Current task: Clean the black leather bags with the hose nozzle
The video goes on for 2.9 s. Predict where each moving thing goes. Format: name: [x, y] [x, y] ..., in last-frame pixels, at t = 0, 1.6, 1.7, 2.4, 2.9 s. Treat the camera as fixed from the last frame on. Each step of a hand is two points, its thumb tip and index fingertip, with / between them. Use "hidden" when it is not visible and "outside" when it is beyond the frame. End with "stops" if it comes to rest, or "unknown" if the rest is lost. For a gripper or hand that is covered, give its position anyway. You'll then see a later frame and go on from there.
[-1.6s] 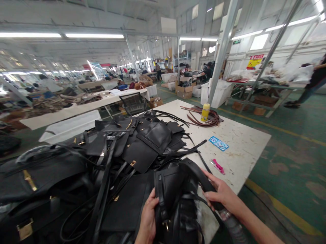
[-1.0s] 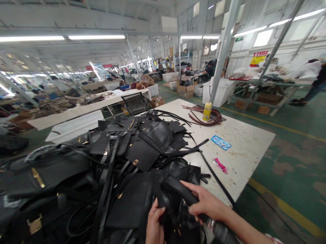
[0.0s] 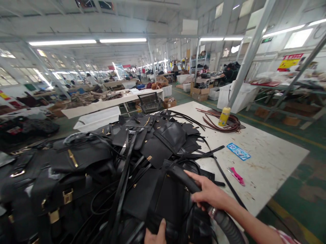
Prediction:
black hose nozzle: [187, 181] [226, 181] [229, 183] [194, 180] [186, 204]
black leather bag: hidden hidden hidden [191, 209] [182, 223]
right hand: [194, 200]/[185, 172] [229, 196]/[227, 173] [231, 197]/[229, 174] [198, 190]/[189, 173] [200, 219]/[182, 191]

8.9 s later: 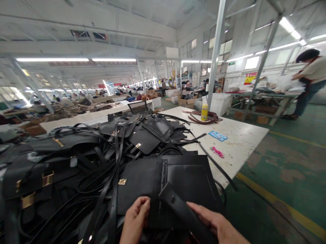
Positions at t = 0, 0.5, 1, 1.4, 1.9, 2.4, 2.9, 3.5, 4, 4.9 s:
black hose nozzle: [186, 215] [201, 203] [212, 194] [206, 169] [212, 197] [218, 203] [219, 171] [212, 193] [217, 191] [217, 209]
black leather bag: [176, 190] [178, 189] [170, 190] [164, 190] [160, 193] [159, 194] [161, 191] [158, 192] [146, 188] [152, 205]
left hand: [151, 201]/[150, 202] [160, 166]/[159, 161] unknown

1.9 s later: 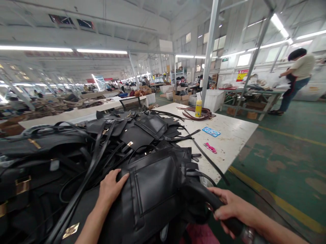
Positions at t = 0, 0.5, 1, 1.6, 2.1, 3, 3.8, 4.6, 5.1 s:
black hose nozzle: [205, 195] [211, 200] [212, 168] [205, 191] [210, 189] [209, 208] [168, 207] [159, 158] [198, 166]
black leather bag: [153, 193] [152, 194] [154, 191] [150, 192] [136, 190] [143, 208] [140, 204] [146, 209] [149, 213]
left hand: [126, 174]/[122, 172] [126, 176]/[122, 174] [126, 176]/[121, 175] [124, 175]/[121, 175] [105, 158]/[105, 156] outside/[141, 226] [144, 242]/[147, 232] unknown
right hand: [218, 217]/[201, 188] [231, 224]/[210, 188] [216, 187]/[212, 167] [220, 214]/[204, 184] [218, 211]/[208, 178] outside/[209, 203] [179, 234]/[165, 196] [164, 171]/[156, 154] [205, 187]/[197, 160]

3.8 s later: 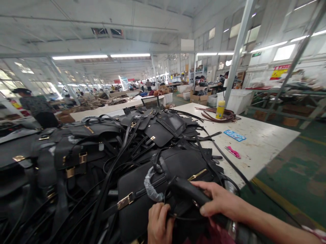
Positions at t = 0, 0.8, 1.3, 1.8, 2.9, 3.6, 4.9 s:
black hose nozzle: [193, 192] [184, 150] [224, 162] hidden [192, 159] [217, 181] hidden
black leather bag: [166, 186] [168, 193] [169, 197] [166, 192] [172, 198] [159, 193] [156, 132]
right hand: [205, 215]/[188, 184] [190, 162]/[181, 147] [231, 183]/[221, 157] unknown

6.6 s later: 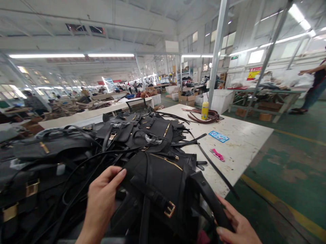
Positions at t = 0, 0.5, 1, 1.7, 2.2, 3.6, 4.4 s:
black hose nozzle: [210, 197] [186, 208] [185, 196] [191, 178] [189, 179] outside [186, 180]
black leather bag: [158, 190] [154, 207] [151, 221] [155, 200] [159, 206] [160, 212] [168, 228]
right hand: [219, 228]/[212, 194] [192, 233]/[189, 198] [187, 215]/[188, 188] [192, 191]/[193, 172] [192, 194]/[191, 174] outside/[165, 242] [187, 191]/[185, 172]

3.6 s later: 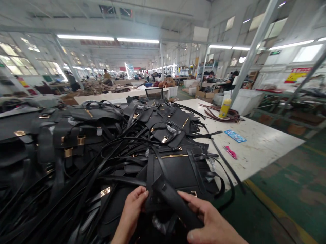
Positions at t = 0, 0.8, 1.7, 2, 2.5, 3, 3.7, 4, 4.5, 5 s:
black hose nozzle: [176, 202] [198, 161] [174, 169] [179, 179] [219, 164] [214, 151] [214, 161] [235, 169] [221, 220] [207, 204]
black leather bag: [173, 178] [180, 188] [179, 197] [179, 198] [185, 191] [184, 189] [183, 191] [174, 179] [168, 178] [173, 177]
left hand: [151, 192]/[148, 198] [170, 200]/[168, 185] [163, 173]/[162, 165] [163, 173]/[163, 166] [163, 171]/[162, 163] [163, 171]/[161, 164] [163, 165]/[160, 158] [158, 153]/[156, 146] [155, 154]/[156, 148] [188, 154]/[186, 150]
right hand: [198, 241]/[180, 194] [198, 169]/[198, 155] [179, 185]/[174, 161] [188, 198]/[179, 170] [223, 178]/[218, 157] [219, 155]/[213, 147] [218, 171]/[212, 155] [242, 190]/[236, 164] outside/[220, 213] [221, 241]/[207, 196]

